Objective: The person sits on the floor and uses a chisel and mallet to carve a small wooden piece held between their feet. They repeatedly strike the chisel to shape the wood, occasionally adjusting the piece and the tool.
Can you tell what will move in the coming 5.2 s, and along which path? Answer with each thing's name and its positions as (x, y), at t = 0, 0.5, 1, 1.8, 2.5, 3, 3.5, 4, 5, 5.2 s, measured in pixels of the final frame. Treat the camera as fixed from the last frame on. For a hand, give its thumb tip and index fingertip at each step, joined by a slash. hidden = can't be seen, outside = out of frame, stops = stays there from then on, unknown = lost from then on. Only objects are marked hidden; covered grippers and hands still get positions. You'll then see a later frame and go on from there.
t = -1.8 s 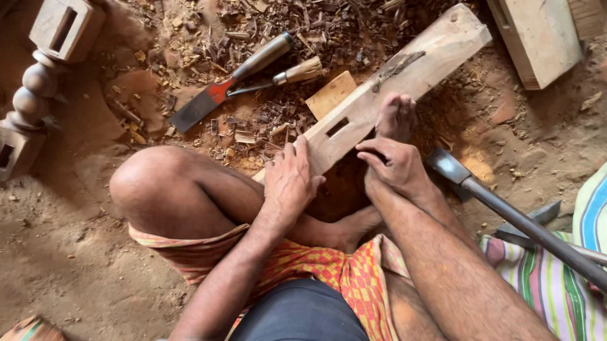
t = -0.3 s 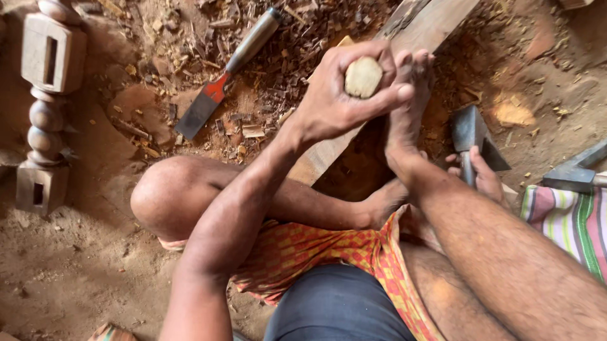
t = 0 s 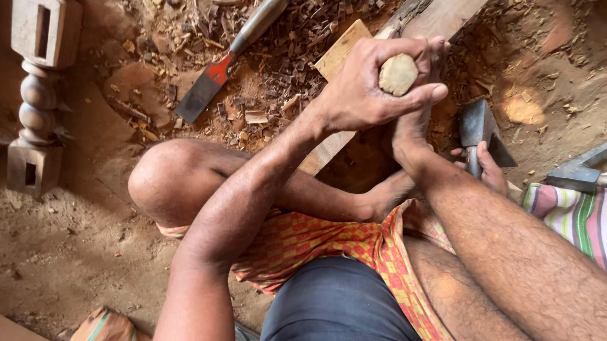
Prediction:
narrow chisel with wooden handle: (396, 77) (393, 59) (399, 52) (406, 70) (412, 68) (395, 76) (327, 127) (324, 90) (334, 32) (342, 37)
iron adze hammer with long dark handle: (476, 152) (465, 147) (484, 136) outside outside (507, 114) outside outside outside outside
left hand: (438, 97)/(415, 81) (437, 75)/(412, 63) (436, 73)/(421, 54) (429, 88)/(426, 73) (428, 85)/(428, 67) (410, 120)/(425, 70) (363, 119)/(334, 120) (355, 86)/(341, 94) (380, 37)/(358, 40) (387, 51)/(370, 38)
right hand: (422, 72)/(438, 43) (424, 65)/(423, 44) (414, 67)/(409, 55) (438, 63)/(438, 51) (422, 51)/(438, 35) (397, 75)/(415, 65) (510, 58)/(535, 57) (493, 56)/(510, 58) (491, 70)/(504, 69) (497, 69)/(508, 69)

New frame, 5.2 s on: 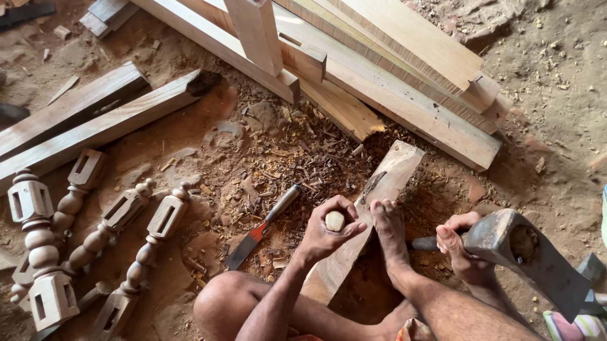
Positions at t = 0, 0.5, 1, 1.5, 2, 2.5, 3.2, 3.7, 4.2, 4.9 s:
iron adze hammer with long dark handle: (491, 242) (480, 234) (480, 232) (482, 233) (477, 231) (475, 228) (475, 224) (472, 224) stops
left hand: (363, 226)/(351, 220) (368, 234)/(359, 229) (371, 239)/(363, 227) (363, 234)/(362, 228) (366, 232)/(361, 226) (361, 229)/(360, 225) (366, 226)/(362, 221) stops
right hand: (442, 230)/(450, 229) (435, 226)/(444, 227) (435, 225)/(444, 226) (437, 226)/(446, 227) (435, 225)/(443, 228) (434, 223)/(441, 225) (435, 222)/(443, 223) (432, 221)/(439, 223) stops

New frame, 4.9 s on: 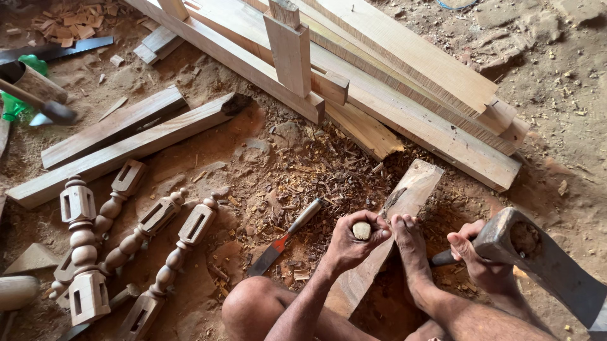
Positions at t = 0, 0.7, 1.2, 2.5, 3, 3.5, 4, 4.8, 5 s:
narrow chisel with wooden handle: (361, 231) (364, 237) (365, 240) (370, 240) stops
iron adze hammer with long dark handle: (496, 240) (492, 250) (500, 253) (497, 247) (498, 249) stops
left hand: (391, 234)/(385, 229) (393, 244)/(387, 234) (394, 247)/(379, 244) (398, 250)/(387, 243) stops

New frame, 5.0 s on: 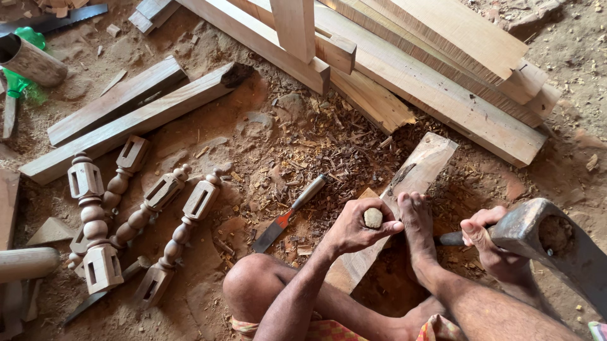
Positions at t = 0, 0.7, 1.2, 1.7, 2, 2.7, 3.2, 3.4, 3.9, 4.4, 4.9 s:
iron adze hammer with long dark handle: (513, 231) (518, 235) (517, 234) (517, 232) (518, 232) (520, 234) (523, 239) (524, 239) (524, 238) (523, 236) (526, 241)
right hand: (466, 224)/(475, 226) (471, 226)/(480, 227) (470, 225)/(480, 227) (470, 223)/(479, 226) (470, 224)/(478, 226) (471, 225)/(481, 227) (474, 230)/(486, 230) (475, 230)/(486, 230) (473, 228)/(484, 229) (474, 226)/(484, 228) (477, 230)/(489, 230)

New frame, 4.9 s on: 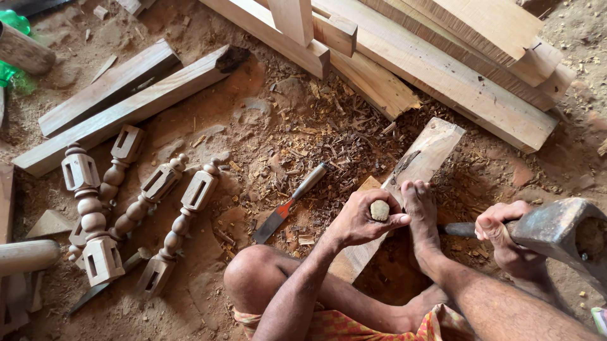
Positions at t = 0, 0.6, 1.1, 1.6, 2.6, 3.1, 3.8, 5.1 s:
iron adze hammer with long dark handle: (535, 229) (532, 227) (531, 226) (533, 227) (527, 223) (525, 222) (518, 219) (524, 222)
right hand: (484, 219)/(495, 218) (479, 217)/(491, 218) (480, 216)/(490, 217) (481, 217)/(492, 217) (477, 215)/(487, 216) (475, 215)/(485, 215) stops

